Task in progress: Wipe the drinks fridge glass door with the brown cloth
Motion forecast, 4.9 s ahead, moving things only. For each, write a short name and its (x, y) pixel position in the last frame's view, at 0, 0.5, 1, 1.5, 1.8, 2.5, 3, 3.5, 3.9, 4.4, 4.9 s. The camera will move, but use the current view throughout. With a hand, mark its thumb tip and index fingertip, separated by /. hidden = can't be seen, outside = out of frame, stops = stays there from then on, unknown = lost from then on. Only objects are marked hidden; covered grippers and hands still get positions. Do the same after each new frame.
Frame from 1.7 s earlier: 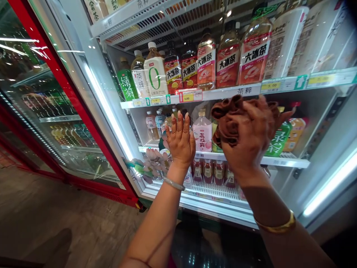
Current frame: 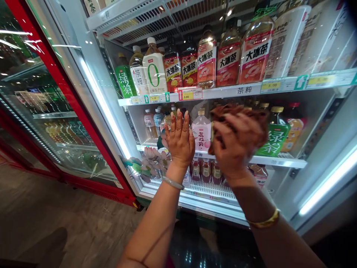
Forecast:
brown cloth: (239, 125) (254, 118) (242, 122) (244, 120) (212, 133) (241, 122) (232, 131) (227, 132) (265, 120) (314, 116) (316, 116)
left hand: (190, 132)/(187, 112) (190, 132)/(187, 112) (191, 132)/(187, 113) (191, 131)/(187, 112) (191, 131)/(186, 112) (190, 131)/(187, 113) (191, 131)/(187, 112) (202, 132)/(198, 111) (228, 140)/(231, 119) stops
right hand: (216, 133)/(215, 125) (229, 122)/(229, 112) (219, 127)/(217, 119) (224, 125)/(220, 117) (196, 140)/(193, 136) (222, 129)/(219, 122) (215, 137)/(212, 131) (211, 139)/(208, 133) (242, 130)/(241, 122) (285, 125)/(293, 111) (281, 123)/(294, 109)

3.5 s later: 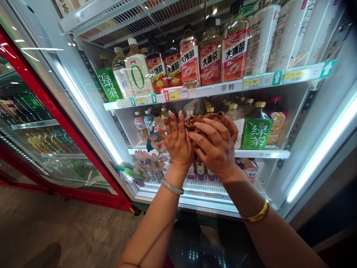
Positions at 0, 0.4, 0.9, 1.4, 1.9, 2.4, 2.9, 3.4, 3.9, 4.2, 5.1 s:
brown cloth: (211, 130) (244, 117) (286, 110) (288, 111) (249, 129) (281, 138) (263, 146) (263, 150) (276, 149) (314, 140) (271, 162)
left hand: (189, 133)/(182, 112) (214, 138)/(214, 118) (213, 137)/(215, 116) (214, 137)/(215, 116) (217, 138)/(216, 118) (228, 148)/(231, 130) (231, 151)/(233, 134) (235, 158)/(231, 140) (246, 166)/(248, 148) (248, 166)/(251, 148) (236, 168)/(235, 148)
right hand: (197, 139)/(193, 134) (224, 128)/(223, 121) (262, 120)/(268, 107) (259, 119)/(269, 104) (232, 135)/(233, 126) (261, 139)/(265, 131) (250, 150)/(250, 144) (249, 159)/(250, 152) (253, 158)/(257, 149) (288, 151)/(307, 137) (255, 168)/(254, 162)

